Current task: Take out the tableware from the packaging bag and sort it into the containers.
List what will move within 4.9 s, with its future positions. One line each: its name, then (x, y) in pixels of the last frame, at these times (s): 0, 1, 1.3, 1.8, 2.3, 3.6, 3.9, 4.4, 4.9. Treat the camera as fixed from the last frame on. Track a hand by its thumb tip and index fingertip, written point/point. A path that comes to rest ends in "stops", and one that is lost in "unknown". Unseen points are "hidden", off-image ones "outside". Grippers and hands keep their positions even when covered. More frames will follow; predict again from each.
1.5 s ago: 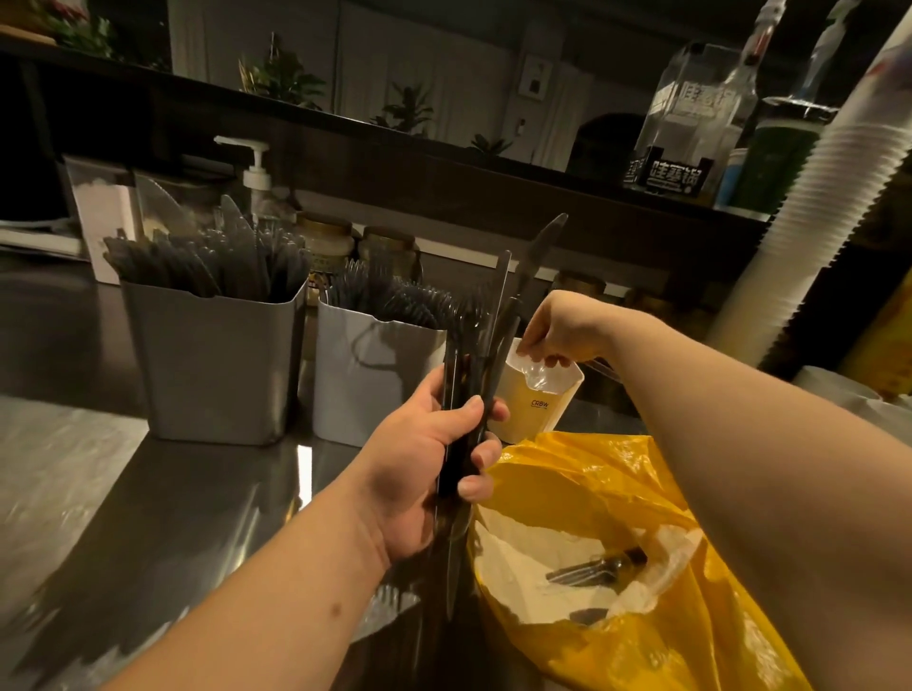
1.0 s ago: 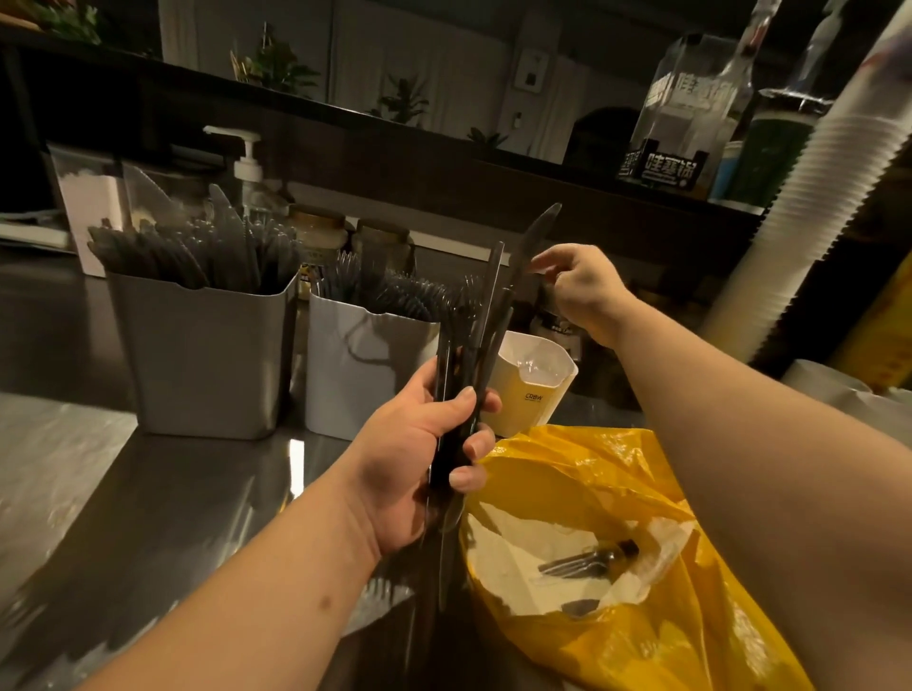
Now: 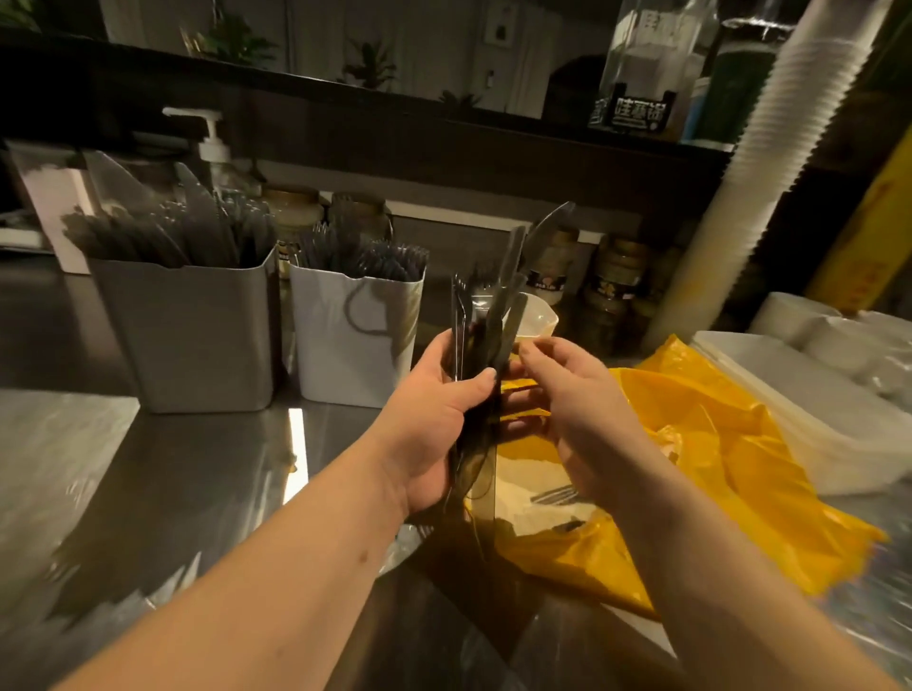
bunch of dark plastic knives and other cutlery: (480, 378) (443, 338) (450, 340) (494, 359) (512, 379) (473, 384) (470, 372) (472, 371) (495, 403)
dark plastic knife: hidden hidden hidden hidden hidden (543, 394) (552, 404) (553, 419) (567, 383)
small clear plastic spoon: hidden (550, 310) (519, 319) hidden hidden hidden hidden hidden hidden
left hand: (495, 368)/(496, 332) (453, 340)/(450, 306) (464, 342)/(462, 303) (504, 376)/(507, 329) (514, 382)/(527, 358) (531, 359)/(516, 367) (508, 364)/(504, 363) (504, 373)/(503, 365) (547, 393)/(542, 403)
right hand: (519, 343)/(497, 351) (591, 283)/(582, 278) (522, 298)/(521, 294) (505, 303)/(498, 314) (554, 325)/(534, 332) (516, 357)/(496, 374) (539, 353)/(508, 358) (562, 349)/(554, 319) (574, 339)/(651, 304)

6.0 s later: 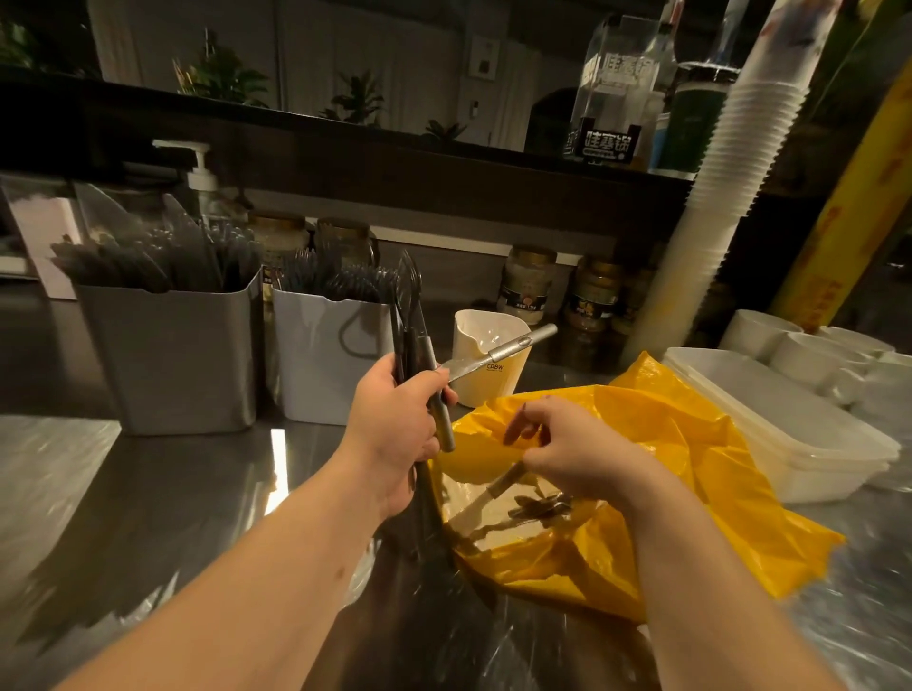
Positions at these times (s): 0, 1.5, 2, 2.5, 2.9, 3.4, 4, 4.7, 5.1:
bunch of dark plastic knives and other cutlery: (419, 378) (459, 385) (457, 417) (462, 444) (475, 463) (466, 466) (470, 462) (480, 360) (379, 345)
bunch of dark plastic forks: hidden hidden hidden hidden hidden (572, 401) (557, 405) (551, 408) (519, 412)
dark plastic knife: (502, 484) (543, 365) (574, 380) (543, 390) (550, 385) hidden hidden hidden hidden
left hand: (439, 363)/(444, 368) (475, 380)/(482, 391) (469, 397)/(497, 416) (503, 422)/(510, 428) (496, 398)/(525, 439) (497, 415)/(512, 438) (491, 425)/(511, 395) (486, 387)/(494, 370) (394, 339)/(420, 353)
right hand: (518, 457)/(497, 442) (505, 358)/(500, 366) (541, 367)/(535, 393) (488, 374)/(492, 392) (509, 368)/(504, 393) (569, 355)/(558, 369) (540, 352)/(527, 393) (537, 368)/(508, 404) (503, 367)/(473, 394)

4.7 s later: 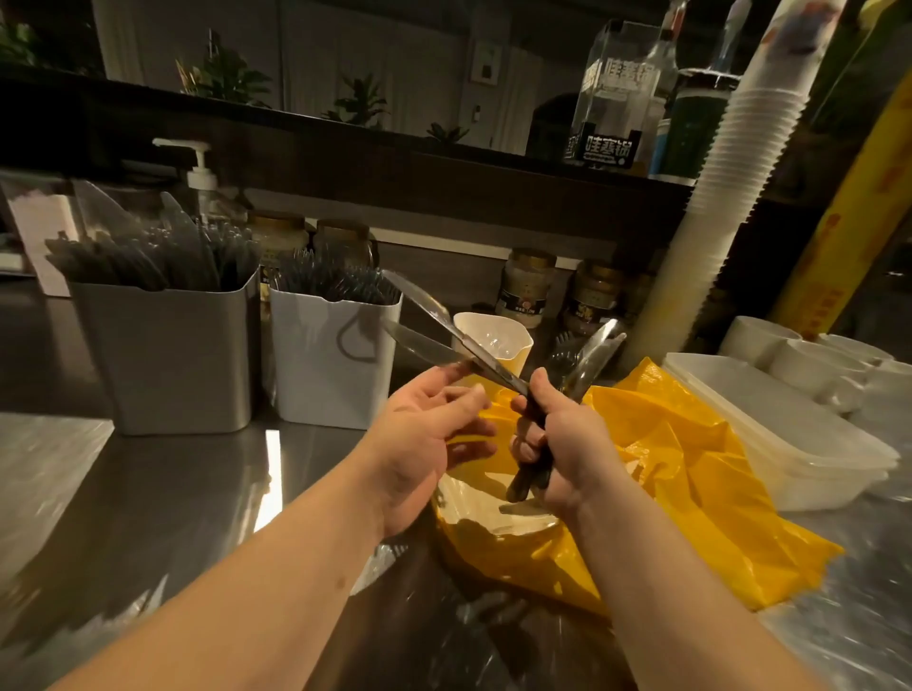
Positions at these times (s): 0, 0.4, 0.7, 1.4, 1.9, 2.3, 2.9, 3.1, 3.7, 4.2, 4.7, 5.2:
bunch of dark plastic knives and other cutlery: (477, 363) (376, 347) (418, 371) (411, 365) (344, 332) (325, 344) (260, 338) (233, 341) (251, 367) (282, 393) (318, 389) (358, 346)
bunch of dark plastic forks: (549, 413) (516, 416) (501, 419) (510, 484) (512, 478) (531, 428) (442, 247) (350, 192) (303, 270) hidden hidden hidden
left hand: (483, 391)/(492, 373) (391, 341)/(417, 356) (452, 353)/(456, 379) (472, 401)/(473, 399) (376, 325)/(393, 343) (323, 305)/(349, 315) (308, 306)/(282, 317) (273, 322)/(250, 329) (291, 341)/(282, 316) (338, 397)/(334, 339) (353, 420)/(353, 412) (378, 412)/(357, 439)
right hand: (535, 372)/(506, 409) (500, 371)/(470, 398) (472, 392)/(462, 414) (463, 486)/(467, 502) (473, 485)/(474, 496) (511, 378)/(482, 432) (443, 255)/(410, 242) (352, 180)/(339, 165) (324, 214)/(360, 179) (276, 354)/(272, 358) (296, 316)/(306, 332) (308, 311)/(328, 299)

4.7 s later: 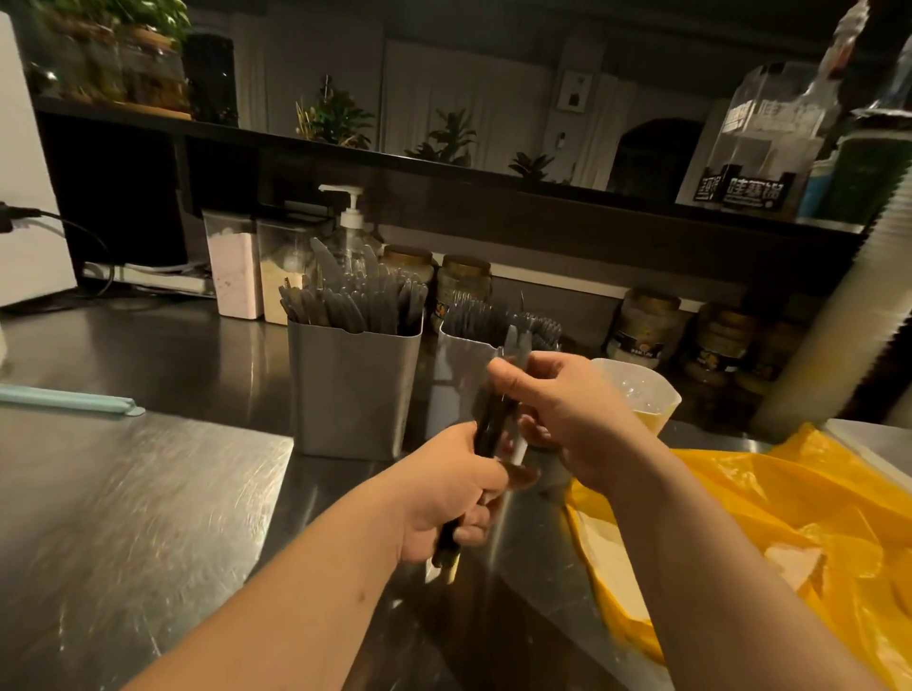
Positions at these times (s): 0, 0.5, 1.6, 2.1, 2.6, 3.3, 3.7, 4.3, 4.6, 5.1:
yellow plastic bag: (755, 563) (755, 563) (755, 563) (755, 563) (755, 563) (755, 563) (755, 563) (710, 546) (703, 466) (682, 496)
bunch of dark plastic knives and other cutlery: (487, 435) (526, 396) (491, 203) (391, 289) hidden hidden hidden hidden hidden hidden
left hand: (524, 471)/(521, 462) (540, 462)/(515, 486) (449, 395)/(431, 429) (465, 407)/(442, 440) (503, 435)/(474, 466) (391, 253)/(344, 208) (445, 281)/(402, 257) (742, 625)/(684, 513) (741, 671)/(667, 586) (752, 633)/(675, 518)
right hand: (482, 366)/(485, 380) (497, 364)/(517, 354) (470, 174)/(471, 180) (392, 271)/(441, 226) (367, 276)/(379, 265) (649, 417)/(632, 410) (661, 434)/(645, 429) (836, 506)/(837, 492) (868, 430)/(841, 394) (799, 456)/(814, 428)

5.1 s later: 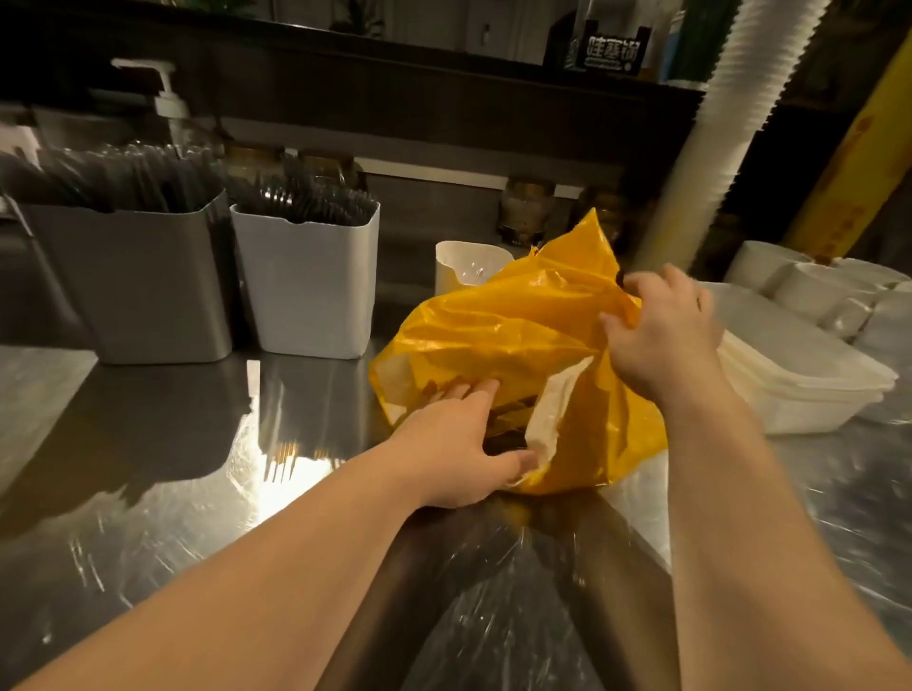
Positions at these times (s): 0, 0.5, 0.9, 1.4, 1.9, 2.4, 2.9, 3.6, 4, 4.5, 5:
yellow plastic bag: (527, 363) (543, 365) (542, 365) (548, 366) (542, 386) stops
dark plastic knife: hidden hidden (517, 423) (492, 389) (507, 341) (622, 311) (538, 298) (589, 281) (584, 274) (506, 348) (541, 313)
few small clear plastic spoons: hidden hidden hidden hidden (439, 339) (439, 340) (451, 356) (415, 304) (421, 298) (429, 296) (477, 325)
left hand: (540, 457)/(499, 377) (520, 442)/(518, 393) (496, 436)/(521, 399) (472, 391)/(478, 386) (460, 342)/(453, 359) (450, 318)/(474, 331) (459, 310)/(485, 333) (417, 298)/(439, 328) (417, 284)/(467, 304) (410, 273)/(457, 304) (473, 304)/(496, 347)
right hand: (602, 304)/(622, 277) (566, 450)/(545, 354) (566, 461)/(538, 377) (510, 393)/(535, 387) (509, 318)/(523, 288) (698, 234)/(659, 244) (490, 308)/(490, 294) (537, 280)/(542, 288) (538, 263)/(532, 280) (457, 348)/(473, 369) (482, 329)/(475, 288)

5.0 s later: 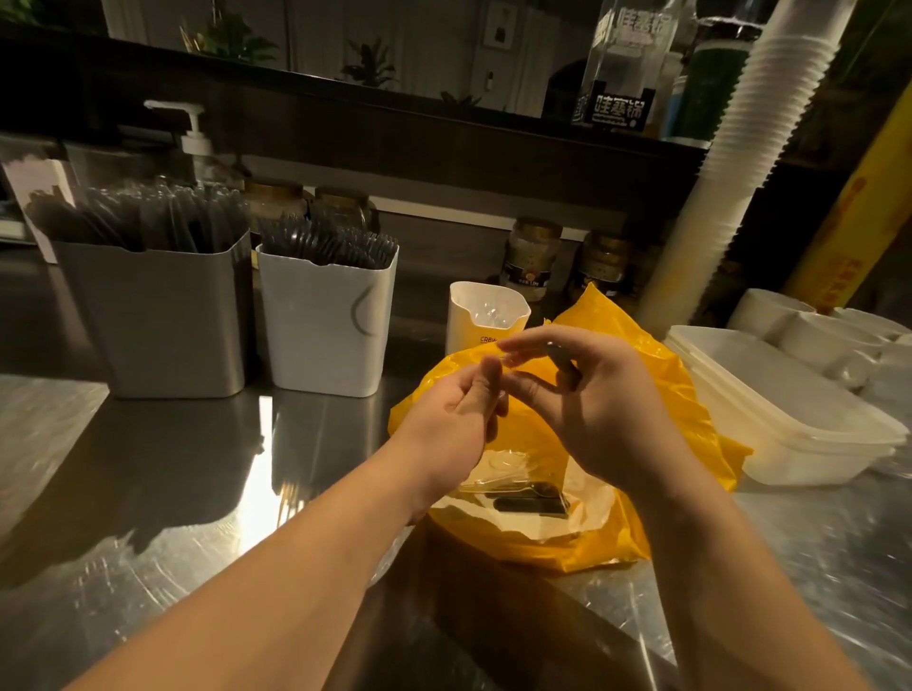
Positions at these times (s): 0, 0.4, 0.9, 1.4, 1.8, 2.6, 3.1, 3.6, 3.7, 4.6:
yellow plastic bag: (570, 439) (570, 439) (570, 439) (570, 439) (570, 439) (560, 428) (558, 420) (545, 418) (545, 420) (553, 413)
dark plastic knife: (563, 363) (560, 365) (549, 361) (549, 220) (493, 288) (573, 412) (580, 407) (579, 415) (575, 419) (590, 414)
few small clear plastic spoons: (499, 373) (500, 388) (503, 376) (506, 287) (486, 311) hidden hidden hidden hidden hidden
small bunch of dark and clear cutlery: (526, 499) (526, 499) (526, 499) (526, 499) (526, 499) hidden hidden (531, 481) (530, 483) (520, 454)
left hand: (497, 354)/(516, 395) (480, 362)/(508, 404) (499, 374)/(518, 386) (474, 353)/(485, 372) (497, 376)/(496, 389) (570, 492)/(563, 435) (519, 480)/(541, 439) (503, 477)/(517, 448) (495, 484)/(518, 444) (471, 460)/(484, 452)
right hand: (504, 378)/(497, 336) (512, 372)/(509, 355) (513, 369)/(509, 348) (536, 231)/(532, 234) (493, 309)/(495, 297) (571, 448)/(569, 422) (581, 427)/(565, 400) (574, 456)/(559, 406) (558, 481)/(553, 415) (560, 469)/(563, 397)

